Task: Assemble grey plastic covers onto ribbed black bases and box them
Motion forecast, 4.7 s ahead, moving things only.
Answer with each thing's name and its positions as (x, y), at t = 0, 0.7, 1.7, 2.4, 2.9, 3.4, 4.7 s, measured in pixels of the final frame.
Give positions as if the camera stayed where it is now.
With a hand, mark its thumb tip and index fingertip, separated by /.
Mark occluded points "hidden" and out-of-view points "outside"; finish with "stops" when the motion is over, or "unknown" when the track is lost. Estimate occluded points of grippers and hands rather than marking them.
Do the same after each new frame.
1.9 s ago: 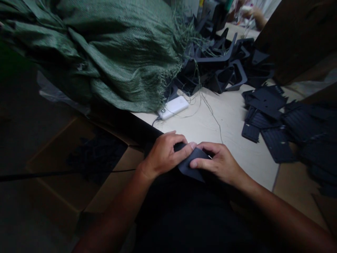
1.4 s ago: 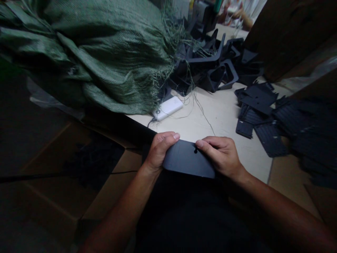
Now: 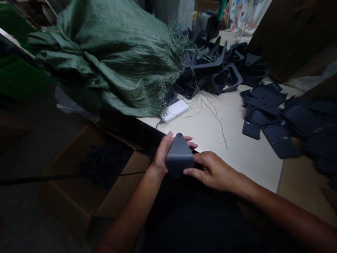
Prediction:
grey plastic cover with keyhole on black base: (180, 154) (180, 162) (157, 166) (145, 151) (153, 139) hidden (248, 188)
left hand: (174, 133)/(186, 142) (173, 147)/(181, 148) (139, 155)/(143, 150) (127, 142)/(132, 137) (133, 127)/(142, 124) unknown
right hand: (184, 175)/(185, 171) (186, 172)/(183, 167) (217, 173)/(218, 154) (249, 176)/(238, 154) (247, 177)/(237, 154) (247, 177)/(238, 155) (266, 166)/(256, 173)

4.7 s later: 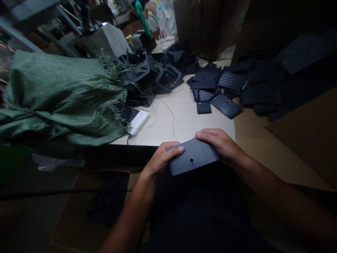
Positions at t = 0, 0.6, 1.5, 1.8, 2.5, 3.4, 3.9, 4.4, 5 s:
grey plastic cover with keyhole on black base: (193, 156) (176, 143) (160, 154) (148, 155) (143, 154) (142, 165) hidden hidden hidden
left hand: (182, 146)/(181, 153) (159, 136)/(171, 136) (152, 142)/(159, 142) (139, 141)/(145, 141) (133, 144)/(140, 143) (143, 167)/(155, 167) (102, 178)/(113, 168) (134, 162)/(141, 159) (129, 143)/(134, 142)
right hand: (195, 133)/(198, 142) (180, 155)/(175, 152) (158, 171)/(160, 152) (158, 161)/(155, 156) (139, 165)/(143, 149) (138, 159)/(149, 162) unknown

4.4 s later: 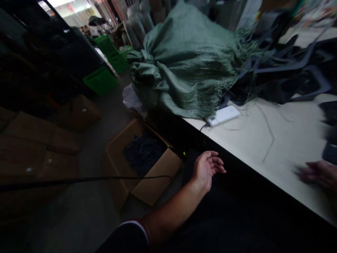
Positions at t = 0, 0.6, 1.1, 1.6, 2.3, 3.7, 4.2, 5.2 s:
green woven sack: (187, 65) (187, 65) (187, 65) (176, 59) (164, 64) (172, 66) (166, 61) outside
ribbed black plastic base: hidden hidden hidden hidden hidden (284, 115) (290, 106) outside
left hand: (210, 154)/(216, 155) (225, 135)/(227, 136) (233, 68)/(241, 71) (226, 40)/(225, 47) (187, 33)/(185, 39) (174, 51)/(177, 56) (184, 56)/(183, 62) (320, 151)/(304, 146)
right hand: (311, 158)/(310, 169) (315, 163)/(297, 166) (316, 162)/(294, 165) (316, 161)/(294, 166) (306, 155)/(294, 153) (286, 114)/(292, 100) (299, 109)/(292, 108) outside

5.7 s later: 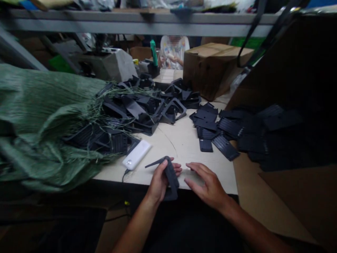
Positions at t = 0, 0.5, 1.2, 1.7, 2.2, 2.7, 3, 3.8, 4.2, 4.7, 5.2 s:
ribbed black plastic base: (170, 176) (166, 191) (169, 183) (161, 182) (152, 181) (150, 186) (157, 175) (156, 174) (152, 179) (158, 173) hidden
grey plastic cover with keyhole: hidden hidden (240, 139) (207, 139) (182, 151) (187, 156) (182, 166) (164, 170) (162, 177) (168, 184) (173, 187)
left hand: (167, 160)/(174, 159) (162, 174)/(171, 171) (167, 174)/(175, 173) unknown
right hand: (187, 179)/(185, 165) (234, 142)/(250, 130) (238, 138)/(238, 130) (202, 140)/(199, 135) (178, 156)/(183, 137) (187, 164)/(185, 151) (181, 178)/(179, 155) (163, 187)/(162, 164) (166, 180)/(167, 160) (166, 181)/(166, 177) (166, 188)/(171, 184)

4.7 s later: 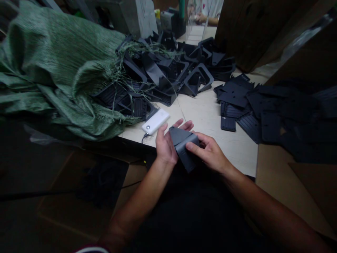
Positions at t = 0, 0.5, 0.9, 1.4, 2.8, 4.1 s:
grey plastic cover with keyhole: (186, 149) (190, 153) (192, 153) (195, 155) (190, 150) (193, 154)
left hand: (170, 123)/(183, 123) (183, 128)/(184, 133) (181, 130)/(175, 146) (182, 136)/(178, 147) (188, 136)/(191, 136) (180, 132)/(186, 138)
right hand: (185, 145)/(183, 143) (184, 152)/(188, 150) (198, 145)/(197, 148) (196, 140)/(204, 151) (191, 156)/(186, 149) (200, 146)/(197, 158)

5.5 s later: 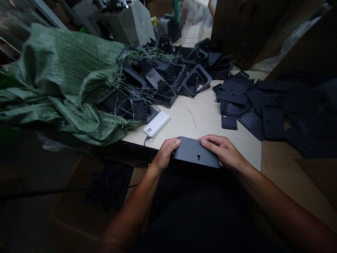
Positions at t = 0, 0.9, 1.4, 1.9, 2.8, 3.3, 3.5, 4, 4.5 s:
grey plastic cover with keyhole: (196, 153) (132, 150) hidden hidden hidden hidden hidden hidden hidden
ribbed black plastic base: hidden hidden hidden hidden (131, 110) (134, 87) (146, 80) (146, 69) (161, 72)
left hand: (179, 139)/(180, 147) (117, 166)/(138, 155) (92, 184)/(96, 178) (144, 158)/(149, 152) (131, 117)/(121, 110) (134, 84)/(130, 82) (143, 68)/(142, 69) (137, 54)/(146, 57) (155, 62)/(159, 66)

